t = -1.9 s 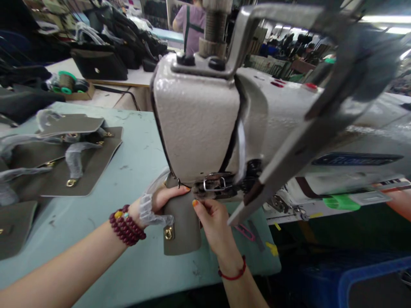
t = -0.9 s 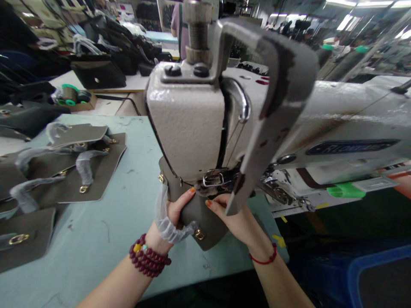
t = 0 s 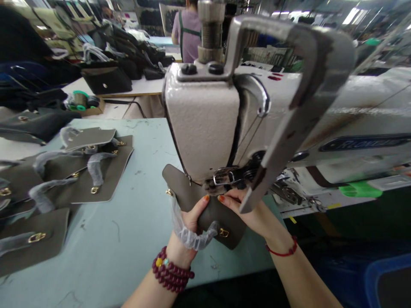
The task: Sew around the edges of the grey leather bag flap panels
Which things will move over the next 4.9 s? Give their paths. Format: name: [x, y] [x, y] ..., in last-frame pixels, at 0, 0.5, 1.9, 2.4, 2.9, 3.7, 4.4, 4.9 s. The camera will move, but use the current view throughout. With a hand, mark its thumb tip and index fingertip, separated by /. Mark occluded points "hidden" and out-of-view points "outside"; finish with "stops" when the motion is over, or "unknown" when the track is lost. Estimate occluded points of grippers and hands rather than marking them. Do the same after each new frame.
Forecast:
grey leather flap panel with wrapped handle: [203, 210] [202, 205] [188, 195] [189, 197] [189, 197] [185, 187] [181, 184] [169, 203]
left hand: [209, 194]/[203, 187] [210, 192]/[208, 184] [183, 185]/[185, 178] [198, 215]/[201, 228] [201, 218]/[200, 235] [199, 200]/[199, 213] unknown
right hand: [220, 197]/[219, 207] [220, 195]/[219, 205] [207, 207]/[203, 219] [209, 215]/[205, 233] [213, 215]/[208, 232] [208, 195]/[205, 209] [206, 198]/[201, 210] [214, 201]/[212, 215]

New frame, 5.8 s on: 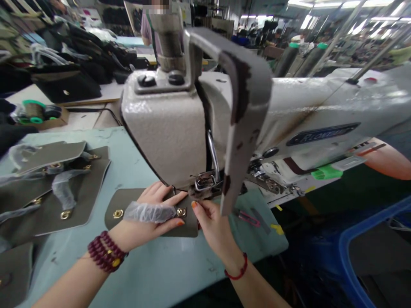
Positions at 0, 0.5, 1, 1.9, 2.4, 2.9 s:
grey leather flap panel with wrapped handle: [153, 212] [147, 232] [146, 233] [148, 223] [143, 216] [147, 208]
left hand: [180, 216]/[186, 194] [187, 221]/[188, 197] [190, 218]/[188, 198] [188, 211]/[182, 202] unknown
right hand: [193, 202]/[191, 218] [200, 202]/[197, 216] [200, 201]/[198, 218] [200, 209]/[197, 226] [197, 198]/[194, 219] [195, 195]/[189, 211]

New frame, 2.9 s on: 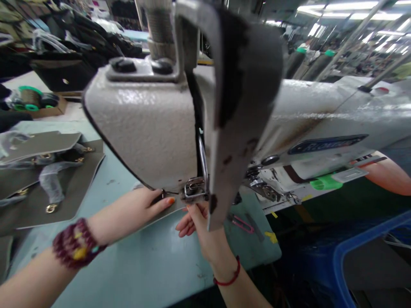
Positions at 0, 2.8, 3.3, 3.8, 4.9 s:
grey leather flap panel with wrapped handle: [135, 208] [152, 248] [166, 268] [189, 257] [185, 247]
right hand: [188, 197]/[180, 213] [180, 204]/[176, 222] [186, 205]/[188, 224] [191, 204]/[197, 220] unknown

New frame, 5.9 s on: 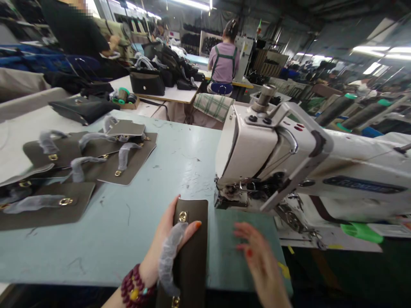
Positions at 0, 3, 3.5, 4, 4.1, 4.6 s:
grey leather flap panel with wrapped handle: [186, 257] [179, 218] [200, 170] stops
grey leather flap panel with wrapped handle: [127, 129] [127, 129] [126, 129] [135, 164] [132, 161] [151, 265]
left hand: [197, 217]/[180, 195] [128, 187]/[133, 173] [136, 146]/[134, 136] [129, 180]/[135, 170] [125, 176]/[136, 169] [95, 272]/[116, 251]
right hand: [231, 240]/[229, 227] [189, 207]/[187, 203] unknown

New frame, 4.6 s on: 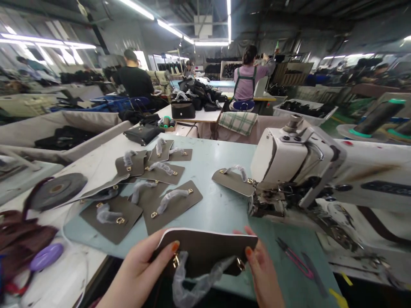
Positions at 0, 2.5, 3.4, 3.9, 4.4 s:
grey leather flap panel with wrapped handle: [207, 251] outside outside outside outside
right hand: [248, 245]/[245, 231] outside outside/[255, 285] outside/[254, 298] outside

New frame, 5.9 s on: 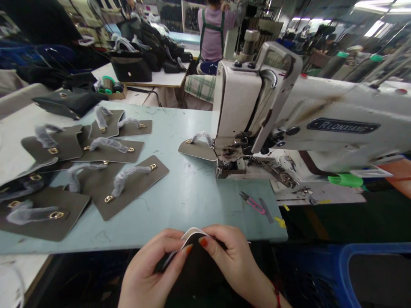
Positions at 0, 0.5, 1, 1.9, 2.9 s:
grey leather flap panel with wrapped handle: [196, 272] [194, 261] [198, 257] hidden [187, 175]
left hand: [186, 249]/[190, 251] [190, 247]/[191, 245] [195, 251]/[196, 262] unknown
right hand: [200, 239]/[188, 237] [203, 237]/[194, 239] [205, 239]/[197, 245] [227, 218]/[218, 220] [209, 200]/[208, 217]

